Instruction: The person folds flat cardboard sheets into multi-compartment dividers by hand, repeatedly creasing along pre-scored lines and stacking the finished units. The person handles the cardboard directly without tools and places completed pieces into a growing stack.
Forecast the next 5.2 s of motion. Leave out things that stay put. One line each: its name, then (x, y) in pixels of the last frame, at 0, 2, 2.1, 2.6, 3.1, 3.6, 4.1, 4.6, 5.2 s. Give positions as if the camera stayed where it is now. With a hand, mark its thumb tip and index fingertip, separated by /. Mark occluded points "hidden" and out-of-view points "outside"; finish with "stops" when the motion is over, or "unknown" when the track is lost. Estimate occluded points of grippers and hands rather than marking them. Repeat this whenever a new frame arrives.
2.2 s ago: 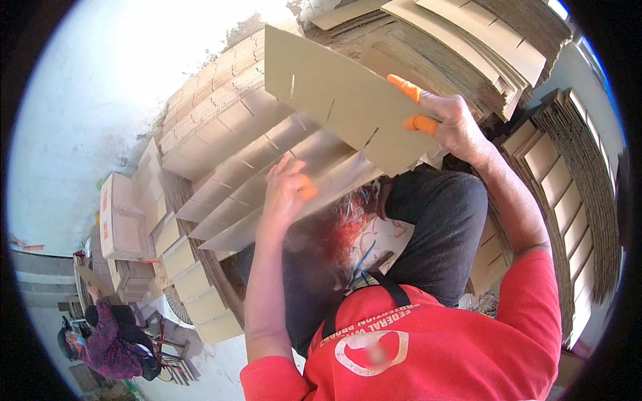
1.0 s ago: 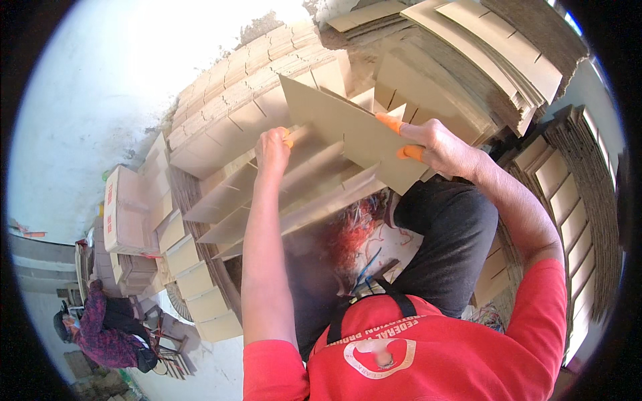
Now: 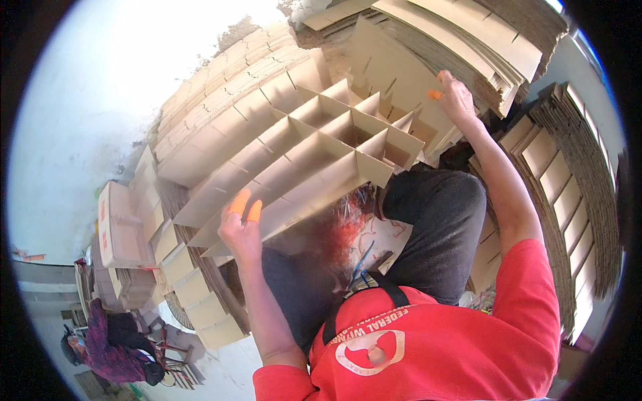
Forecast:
cardboard divider grid: (301, 165) (289, 167) (288, 167) (303, 167) (301, 169) (267, 186) (258, 197) (258, 192) (277, 171)
short slotted cardboard sheet: (396, 75) (301, 165) stops
short slotted cardboard sheet: hidden (397, 87) (397, 87) (397, 87) (402, 82) (283, 116) (254, 168) (253, 171) (265, 179)
left hand: (260, 203)/(247, 190) (297, 188)/(293, 180) (298, 188)/(293, 180) (284, 205)/(268, 190) (275, 207)/(263, 195) (270, 209)/(265, 201) (271, 208)/(266, 200) (274, 206)/(270, 198) (273, 204)/(269, 196)
right hand: (436, 91)/(442, 76) (317, 165)/(314, 160) (318, 169)/(317, 163) (435, 104)/(436, 87) (433, 80)/(440, 76) (356, 109)/(345, 65) (315, 158)/(275, 130) (310, 169)/(270, 144) (293, 185)/(282, 177)

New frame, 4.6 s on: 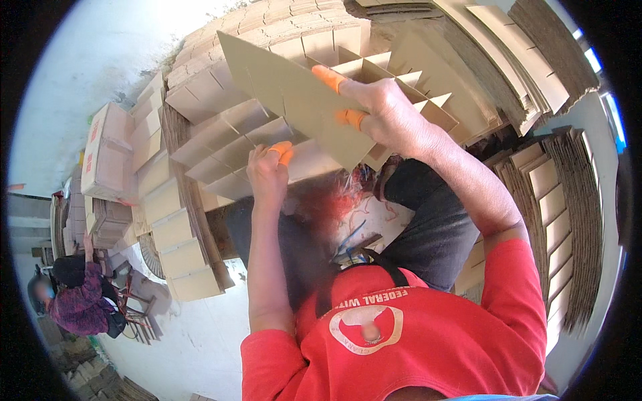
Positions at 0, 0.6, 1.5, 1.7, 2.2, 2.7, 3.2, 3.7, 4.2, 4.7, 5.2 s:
cardboard divider grid: (276, 135) (311, 116) (365, 109) (353, 110) (264, 160) (262, 150) (280, 130) (325, 109) (348, 116) (323, 124) (266, 164)
short slotted cardboard sheet: (296, 100) (292, 120) (301, 128) (301, 128) (301, 128) (301, 128) (301, 128) (301, 128) (301, 128) (301, 128) hidden
short slotted cardboard sheet: (431, 70) (431, 70) (442, 66) (458, 42) (257, 108) (248, 122) (250, 132) (263, 148) (263, 148) (263, 148) hidden
short slotted cardboard sheet: hidden hidden hidden hidden (426, 67) (426, 67) (426, 67) (426, 67) (433, 72) (424, 33) (211, 141)
left hand: (289, 153)/(287, 145) (288, 151)/(287, 141) (272, 165)/(259, 146) (258, 167)/(248, 152) (259, 170)/(253, 162) (258, 165)/(253, 158) (257, 162)/(252, 156) (257, 164)/(253, 158) (251, 165)/(246, 157) (238, 175)/(225, 163) (224, 187)/(217, 178)
right hand: (352, 117)/(321, 80) (320, 133)/(311, 123) (466, 90)/(478, 84) (476, 61)/(490, 49) (308, 114)/(283, 76) (284, 122)/(271, 111) (268, 129)/(260, 120) (348, 92)/(337, 74) (460, 94)/(470, 87) (442, 41)/(456, 18) (254, 128)/(227, 94)

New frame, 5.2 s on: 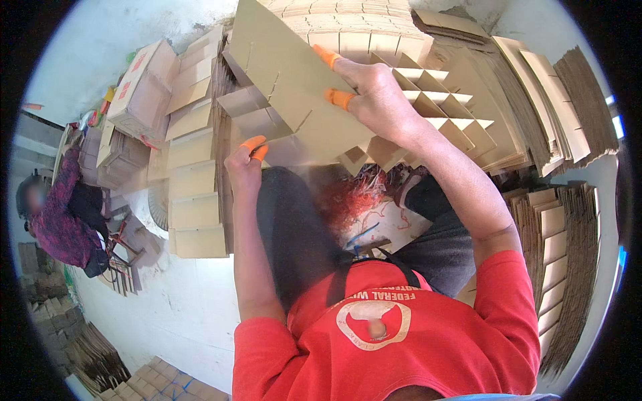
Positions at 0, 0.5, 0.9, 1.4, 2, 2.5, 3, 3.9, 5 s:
cardboard divider grid: (351, 120) (345, 109) (340, 109) (366, 93) (420, 100) outside (189, 119) (255, 90) hidden
short slotted cardboard sheet: (296, 85) (277, 110) (273, 114) (275, 122) hidden hidden hidden hidden hidden
short slotted cardboard sheet: (481, 105) (481, 105) (481, 105) (481, 105) (481, 105) (481, 105) (470, 116) (472, 52) (454, 56)
long slotted cardboard strip: hidden hidden hidden hidden (330, 55) (330, 55) (330, 55) (330, 55) (348, 51)
left hand: (265, 147)/(261, 137) (266, 143)/(263, 135) (266, 141)/(263, 133) (282, 153)/(270, 122) (318, 112)/(328, 91) (228, 60)/(194, 54) (188, 152)/(183, 144) (371, 49)/(368, 31) (376, 40)/(380, 36)
right hand: (331, 92)/(318, 52) (302, 107)/(293, 99) (292, 110)/(281, 99) (320, 90)/(327, 69) (397, 131)/(392, 113) (490, 99)/(506, 79) (499, 135)/(504, 119) (486, 82)/(499, 67) (468, 89)/(484, 69)

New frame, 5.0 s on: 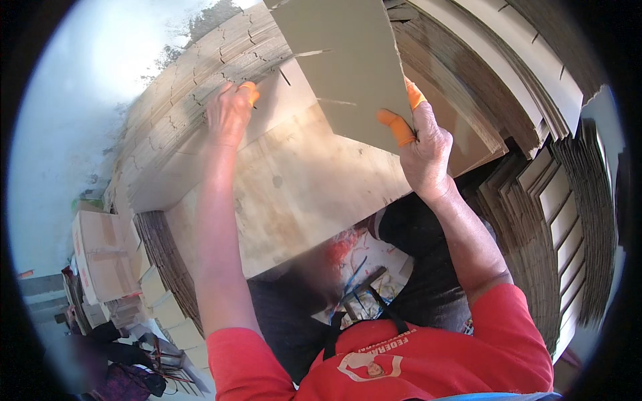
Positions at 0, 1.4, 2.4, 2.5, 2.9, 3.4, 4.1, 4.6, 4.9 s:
short slotted cardboard sheet: (346, 70) (322, 71) (306, 76) (305, 76) (313, 86) (320, 81) (307, 91) stops
long slotted cardboard strip: (231, 125) (298, 191) (316, 200) (315, 201) (321, 195) (322, 205) (328, 206) stops
long slotted cardboard strip: hidden (223, 135) (226, 134) (229, 140) (256, 150) (298, 154) (296, 162) (295, 169) (294, 167)
long slotted cardboard strip: hidden hidden hidden hidden (214, 140) (214, 140) (224, 130) (224, 128) (230, 134)
left hand: (248, 97)/(249, 88) (326, 172)/(330, 159) (251, 103)/(254, 101) (256, 107)/(260, 104) (279, 120)/(285, 115) (254, 98)/(234, 80) (242, 93)/(246, 86) (243, 93)/(248, 88) (244, 94)/(252, 87)
right hand: (388, 117)/(400, 75) (380, 143)/(368, 98) (376, 157)/(364, 111) (375, 157)/(363, 114) (375, 154)/(361, 123) (384, 161)/(369, 117) (380, 170)/(363, 129) (383, 173)/(362, 128) (383, 181)/(361, 141)

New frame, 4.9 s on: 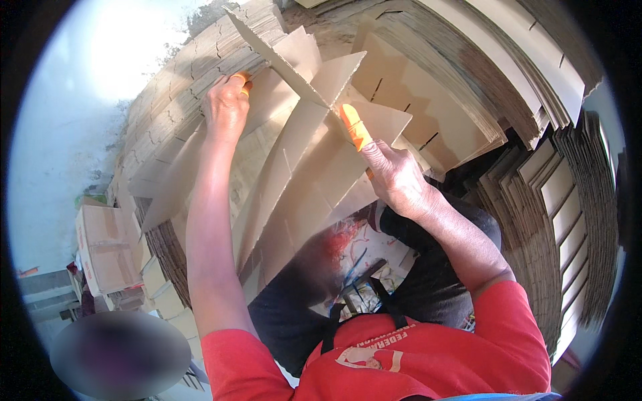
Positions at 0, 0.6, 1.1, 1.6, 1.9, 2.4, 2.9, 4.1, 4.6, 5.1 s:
short slotted cardboard sheet: (299, 82) (314, 91) (364, 125) (386, 133) stops
long slotted cardboard strip: (321, 198) (316, 206) (300, 212) (310, 209) (312, 215) (310, 220) (308, 226) (312, 226) (314, 220) (321, 217)
long slotted cardboard strip: (284, 155) (285, 171) (282, 184) (280, 192) (280, 192) (280, 192) (280, 192) (281, 220) (278, 237) (278, 237)
long slotted cardboard strip: (226, 125) (230, 134) (255, 171) (236, 206) stops
short slotted cardboard sheet: (419, 100) (419, 100) (419, 100) (411, 91) (428, 70) (353, 107) (346, 127) (340, 142) (330, 146) (344, 161)
left hand: (240, 87)/(247, 79) (262, 91)/(261, 80) (272, 174)/(256, 150) (275, 220)/(268, 209) (285, 218)/(276, 202) (299, 208)/(296, 197) (305, 206)/(299, 197) (310, 190)/(299, 170) (321, 193)/(321, 187) (318, 212)/(308, 192)
right hand: (377, 171)/(352, 130) (386, 170)/(358, 140) (400, 148)/(383, 121) (455, 113)/(463, 94) (477, 98)/(487, 78) (433, 142)/(430, 112) (416, 154)/(407, 134) (382, 161)/(352, 130) (377, 168)/(347, 141) (443, 124)/(439, 100)

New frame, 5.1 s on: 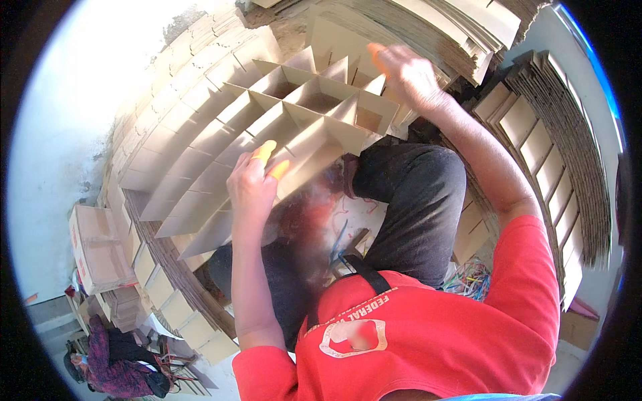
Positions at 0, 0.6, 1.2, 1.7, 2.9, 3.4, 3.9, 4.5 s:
long slotted cardboard strip: (286, 165) (278, 171) (266, 188) (264, 188) (271, 174) (264, 178) (257, 191) (251, 189)
short slotted cardboard sheet: (351, 50) (367, 44) (240, 120) (248, 134) (265, 142) stops
short slotted cardboard sheet: hidden hidden (346, 58) (346, 58) (358, 46) (341, 30) (208, 150) (216, 161)
left hand: (283, 163)/(272, 146) (251, 186)/(238, 170) (260, 183)/(254, 173) (257, 177)/(253, 168) (242, 191)/(229, 178) (235, 204)/(223, 192) (234, 199)/(227, 191) (233, 195)/(227, 188)
right hand: (382, 73)/(373, 53) (406, 41)/(415, 28) (306, 98)/(304, 85) (277, 116)/(247, 102) (396, 58)/(408, 49) (375, 31)/(373, 3) (250, 138)/(223, 114) (252, 161)/(229, 149)

